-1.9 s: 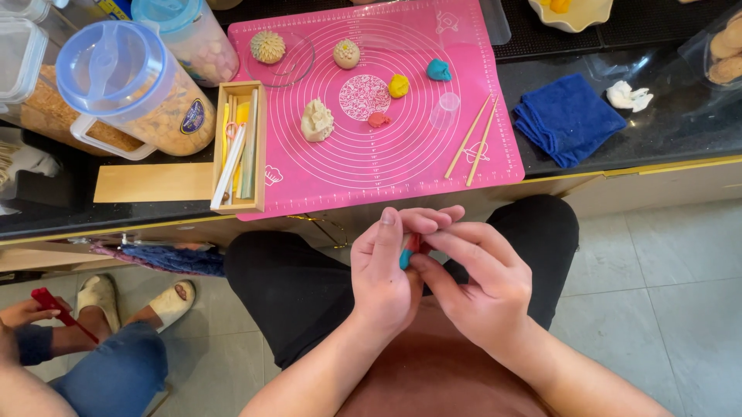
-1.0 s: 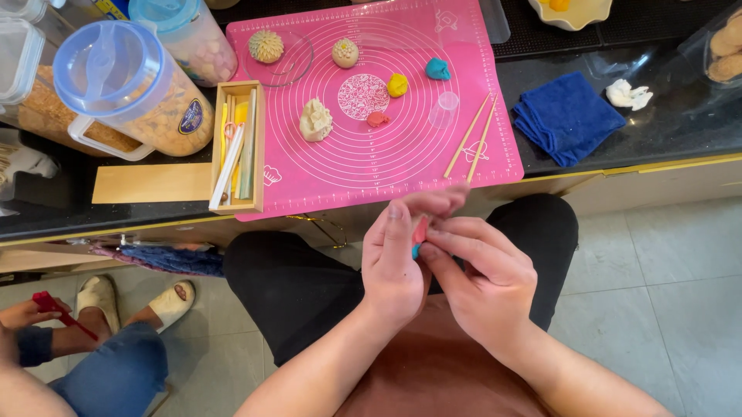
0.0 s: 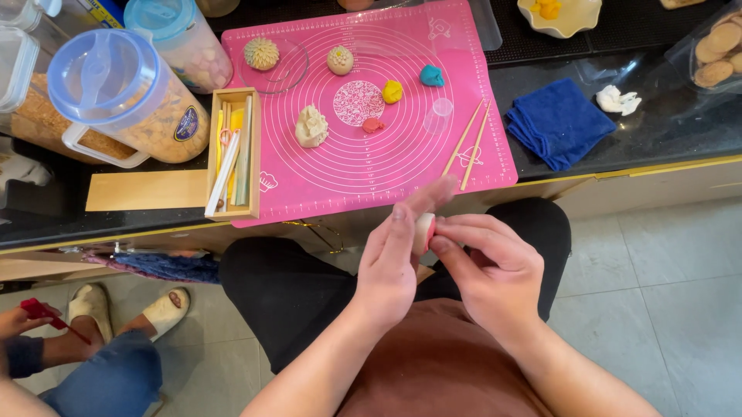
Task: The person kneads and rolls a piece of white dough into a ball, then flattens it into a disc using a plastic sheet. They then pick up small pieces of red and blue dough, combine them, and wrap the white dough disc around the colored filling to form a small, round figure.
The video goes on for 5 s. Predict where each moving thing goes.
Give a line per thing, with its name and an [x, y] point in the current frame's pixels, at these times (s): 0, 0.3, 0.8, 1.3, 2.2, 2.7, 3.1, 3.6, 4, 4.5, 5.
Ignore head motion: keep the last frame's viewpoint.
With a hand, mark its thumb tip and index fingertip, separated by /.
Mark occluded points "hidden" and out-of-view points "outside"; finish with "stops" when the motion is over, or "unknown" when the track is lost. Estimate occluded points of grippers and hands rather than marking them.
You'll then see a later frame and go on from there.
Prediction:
white dough with red and blue filling: [424, 233] [417, 236] [408, 240] [390, 235] [400, 238] [403, 245] [405, 250] [409, 237] [405, 235] [407, 240] [408, 250]
left hand: [403, 208]/[447, 182] [395, 204]/[433, 223] [389, 202]/[426, 224] [366, 203]/[398, 194] [382, 202]/[417, 217] [395, 208]/[430, 217] [386, 201]/[420, 215] [387, 194]/[438, 202] [395, 199]/[432, 204] [387, 200]/[430, 185] [395, 222]/[435, 216]
right hand: [432, 238]/[435, 229] [419, 239]/[419, 235] [410, 244]/[434, 227] [427, 250]/[442, 248] [409, 249]/[407, 237] [411, 249]/[418, 234] [412, 252]/[417, 237] [420, 246]/[415, 231] [409, 246]/[408, 240] [410, 247]/[415, 234] [425, 256]/[429, 239]

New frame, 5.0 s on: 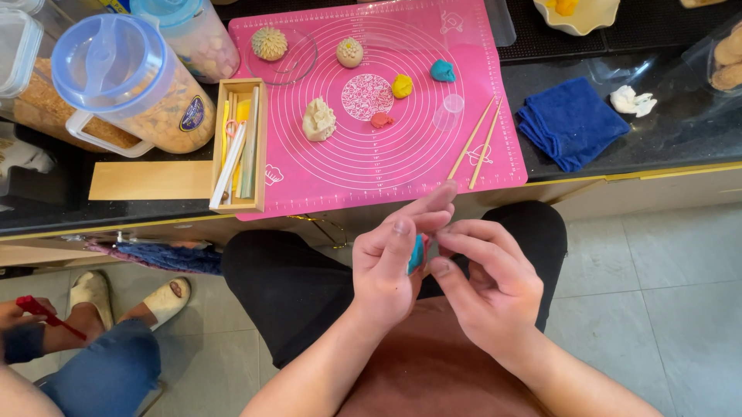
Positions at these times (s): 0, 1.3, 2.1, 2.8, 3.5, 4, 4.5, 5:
white dough with red and blue filling: [417, 253] [421, 259] [431, 246] [421, 243] [411, 241] [405, 244] [401, 246] [416, 245]
left hand: [405, 224]/[446, 219] [400, 234]/[448, 242] [419, 225]/[447, 204] [407, 224]/[445, 231] [389, 210]/[430, 219] [384, 204]/[429, 220] [377, 205]/[426, 223] [384, 208]/[420, 178]
right hand: [433, 259]/[439, 242] [423, 273]/[433, 261] [433, 268]/[434, 257] [420, 257]/[422, 251] [414, 255]/[414, 242] [416, 247]/[415, 241] [420, 243]/[429, 235] [409, 262]/[426, 218]

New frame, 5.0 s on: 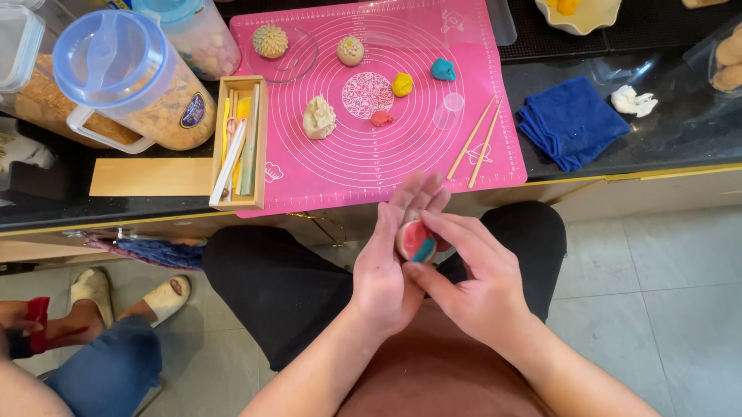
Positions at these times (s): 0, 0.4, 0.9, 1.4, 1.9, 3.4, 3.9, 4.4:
white dough with red and blue filling: [416, 242] [433, 236] [431, 245] [438, 259] [439, 243] [442, 253] [441, 254] [438, 249]
left hand: [384, 204]/[421, 175] [429, 232]/[436, 203] [433, 237]/[442, 212] [445, 249]/[450, 214] [441, 238]/[440, 226] [445, 251]/[443, 235] [448, 246]/[444, 237] [441, 235]/[441, 223]
right hand: [409, 259]/[426, 215] [426, 257]/[439, 209] [437, 263]/[437, 230] [456, 270]/[442, 231] [447, 256]/[440, 218] [445, 272]/[432, 231] [441, 276]/[434, 224] [456, 248]/[445, 223]

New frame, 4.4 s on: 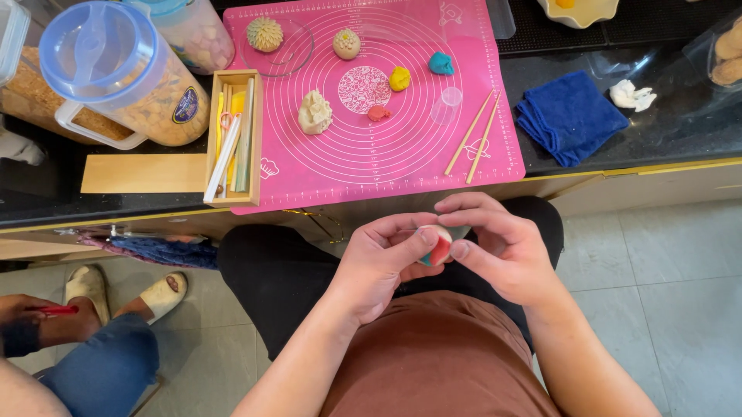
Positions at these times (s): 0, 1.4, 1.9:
white dough with red and blue filling: [434, 246] [427, 226] [403, 222]
left hand: [436, 232]/[437, 219] [423, 219]/[417, 206] [404, 217]/[404, 207]
right hand: [451, 245]/[440, 220] [421, 245]/[426, 204] [477, 201]/[454, 211]

